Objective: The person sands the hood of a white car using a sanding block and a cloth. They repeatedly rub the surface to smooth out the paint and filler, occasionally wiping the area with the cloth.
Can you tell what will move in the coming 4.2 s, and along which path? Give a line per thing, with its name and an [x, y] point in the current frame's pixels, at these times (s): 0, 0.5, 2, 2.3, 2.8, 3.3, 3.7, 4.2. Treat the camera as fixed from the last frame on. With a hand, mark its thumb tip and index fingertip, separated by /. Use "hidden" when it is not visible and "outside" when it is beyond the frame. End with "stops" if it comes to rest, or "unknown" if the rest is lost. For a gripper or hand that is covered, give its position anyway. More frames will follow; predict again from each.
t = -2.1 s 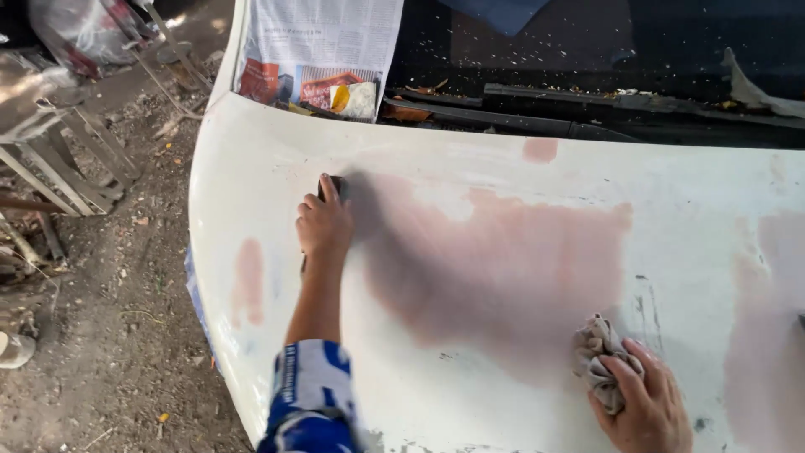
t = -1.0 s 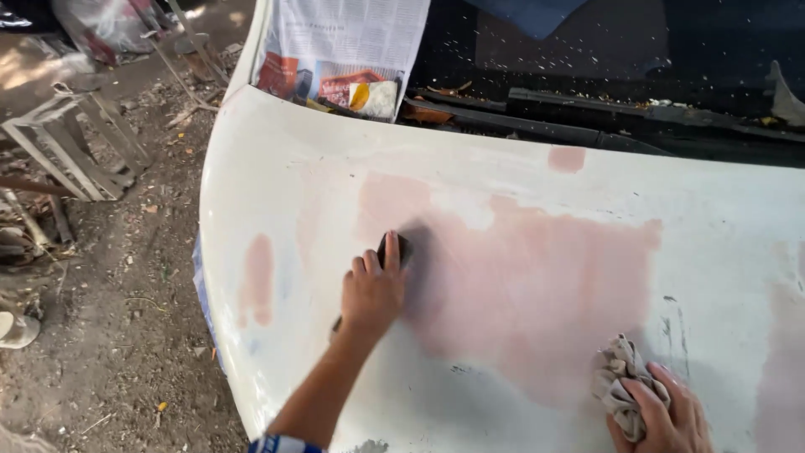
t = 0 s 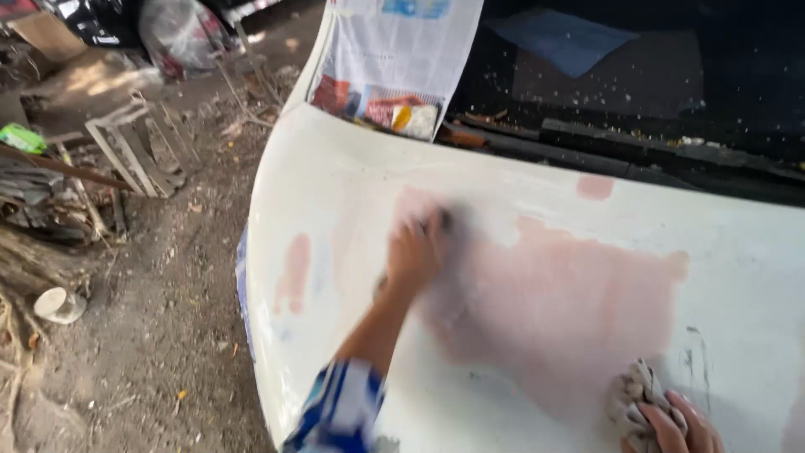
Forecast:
dark brown sanding block: [415, 249] [434, 245] [487, 253] [486, 246] [488, 239] [574, 303] stops
left hand: [442, 241]/[432, 210] [463, 235]/[450, 202] [505, 242]/[501, 201] [505, 241]/[509, 205] [507, 228]/[502, 191] [553, 232]/[531, 214] [514, 239]/[507, 219] [515, 239]/[507, 219]

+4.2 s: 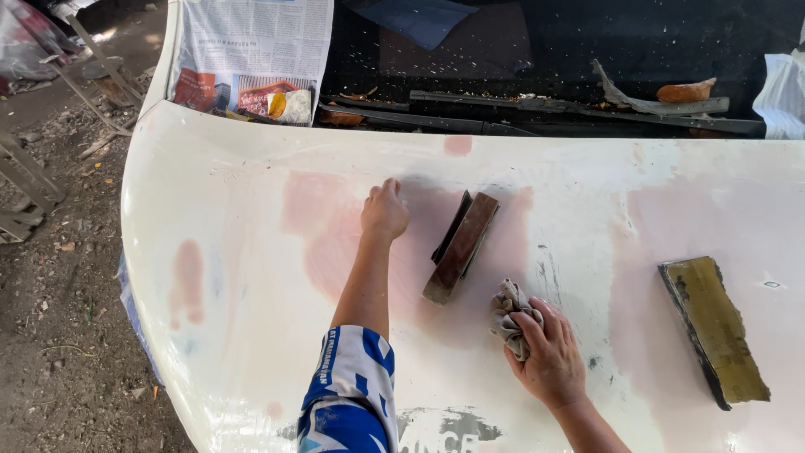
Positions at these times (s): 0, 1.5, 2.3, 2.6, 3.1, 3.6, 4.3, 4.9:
dark brown sanding block: [460, 247] [460, 247] [460, 247] [460, 247] [460, 247] [460, 247] [435, 222] [370, 196]
crumpled gray-beige cloth: [514, 320] [515, 321] [512, 315] [513, 316] [512, 319] [512, 319] [579, 276] [579, 276]
left hand: [405, 203]/[396, 186] [402, 226]/[388, 190] [408, 274]/[386, 232] [400, 186]/[369, 162] [396, 312]/[367, 268] [238, 323]/[189, 325] [233, 327]/[186, 331] [234, 328]/[187, 331]
right hand: [507, 343]/[515, 312] [508, 347]/[517, 314] [506, 340]/[514, 311] [508, 343]/[517, 311] [506, 344]/[514, 313] [506, 338]/[508, 310] [400, 250]/[441, 199] [363, 211]/[348, 180]

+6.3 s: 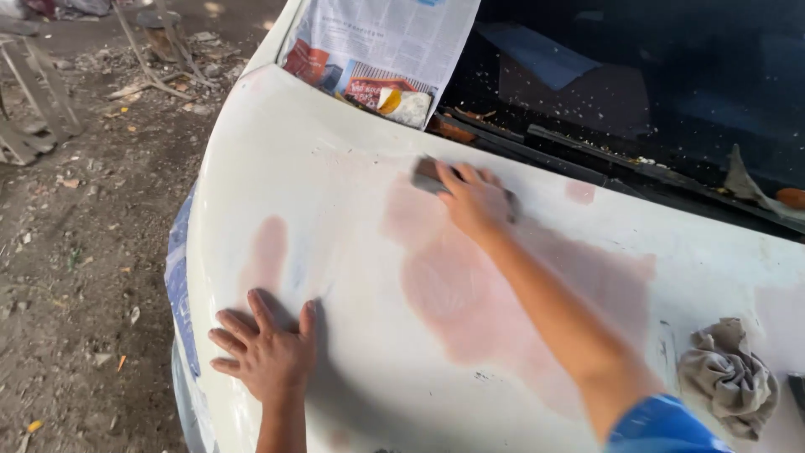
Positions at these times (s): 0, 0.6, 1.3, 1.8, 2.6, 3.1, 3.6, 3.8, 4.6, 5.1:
dark brown sanding block: [463, 189] [447, 185] [519, 225] [531, 223] [437, 177] [425, 174] [446, 191] [504, 215] [451, 209] [449, 197]
right hand: [442, 197]/[440, 164] [426, 193]/[429, 158] [502, 238]/[492, 205] [522, 242]/[513, 208] [429, 197]/[416, 164] [409, 188]/[400, 154] [432, 198]/[441, 162] [486, 227]/[491, 188] [441, 222]/[433, 187] [439, 213]/[429, 177]

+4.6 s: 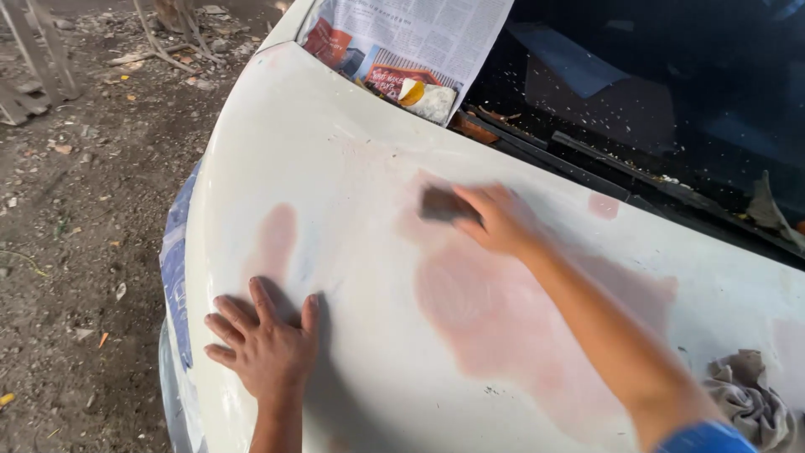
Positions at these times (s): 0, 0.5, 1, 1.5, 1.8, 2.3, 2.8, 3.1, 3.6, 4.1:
dark brown sanding block: [470, 210] [470, 198] [493, 215] [503, 211] [523, 227] [502, 256] [507, 257] [535, 258] [564, 284] [584, 305]
left hand: [310, 296]/[247, 280] [308, 295]/[243, 277] [279, 316]/[275, 317] [291, 297]/[237, 283] [293, 297]/[240, 281] [294, 300]/[240, 283] [294, 301]/[240, 285] [293, 297]/[238, 282] [293, 297]/[238, 282] [267, 304]/[229, 295]
right hand: [459, 223]/[454, 185] [458, 214]/[451, 174] [478, 224]/[482, 186] [479, 214]/[477, 177] [507, 241]/[499, 206] [494, 277]/[488, 231] [489, 277]/[491, 231] [508, 271]/[526, 242] [532, 295]/[555, 259] [553, 316]/[578, 284]

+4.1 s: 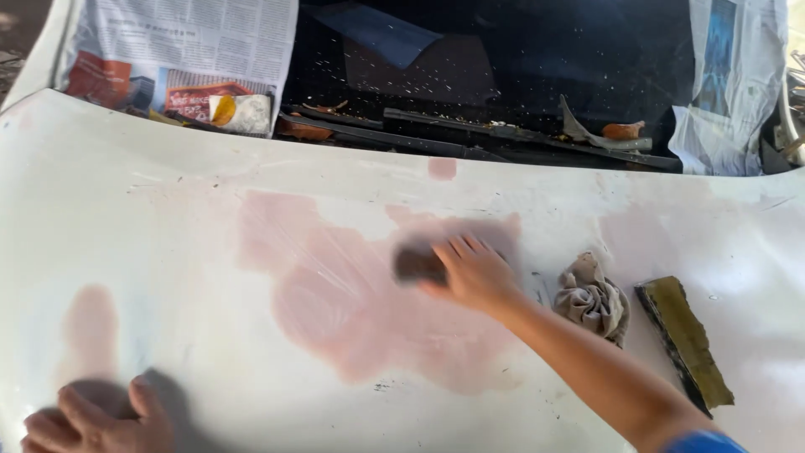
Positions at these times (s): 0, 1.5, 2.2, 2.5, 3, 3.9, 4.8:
dark brown sanding block: [448, 266] [516, 377] [515, 228] [534, 363] [528, 381] [488, 245] [466, 311]
crumpled gray-beige cloth: [591, 299] [591, 299] [608, 278] [601, 281] stops
left hand: [133, 391]/[67, 406] [177, 402]/[108, 412] [209, 396]/[147, 418] [205, 396]/[139, 411] [217, 394]/[137, 404] [217, 398]/[137, 407] [221, 390]/[144, 400]
right hand: [426, 287]/[438, 248] [486, 381]/[511, 338] [486, 233]/[514, 210] [505, 387]/[524, 338] [508, 405]/[517, 354] [461, 266]/[484, 235] [446, 338]/[452, 291]

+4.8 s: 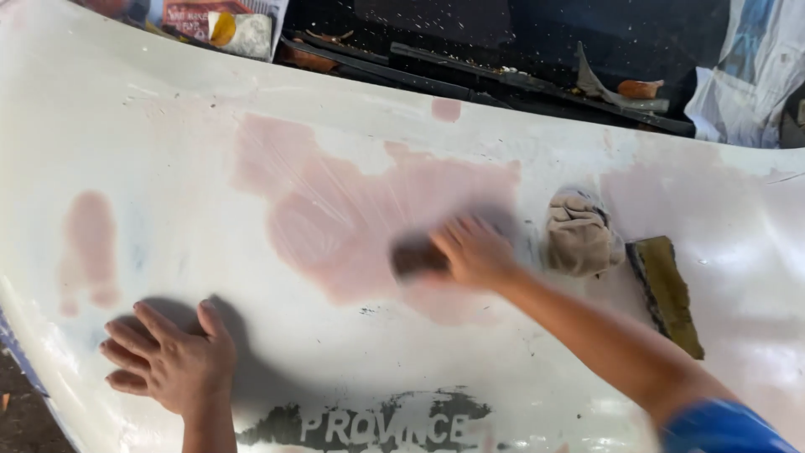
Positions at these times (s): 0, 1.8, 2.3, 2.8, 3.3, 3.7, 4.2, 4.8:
dark brown sanding block: [447, 254] [571, 236] [591, 231] [605, 219] [648, 421] [655, 422] [656, 425] [516, 231]
crumpled gray-beige cloth: [582, 233] [591, 191] [594, 183] [600, 183] [581, 185] stops
right hand: [425, 278]/[435, 234] [540, 255]/[573, 236] [557, 250]/[593, 237] [570, 235]/[606, 221] [621, 425]/[663, 409] [630, 425]/[672, 413] [629, 429]/[666, 408] [490, 251]/[510, 216]

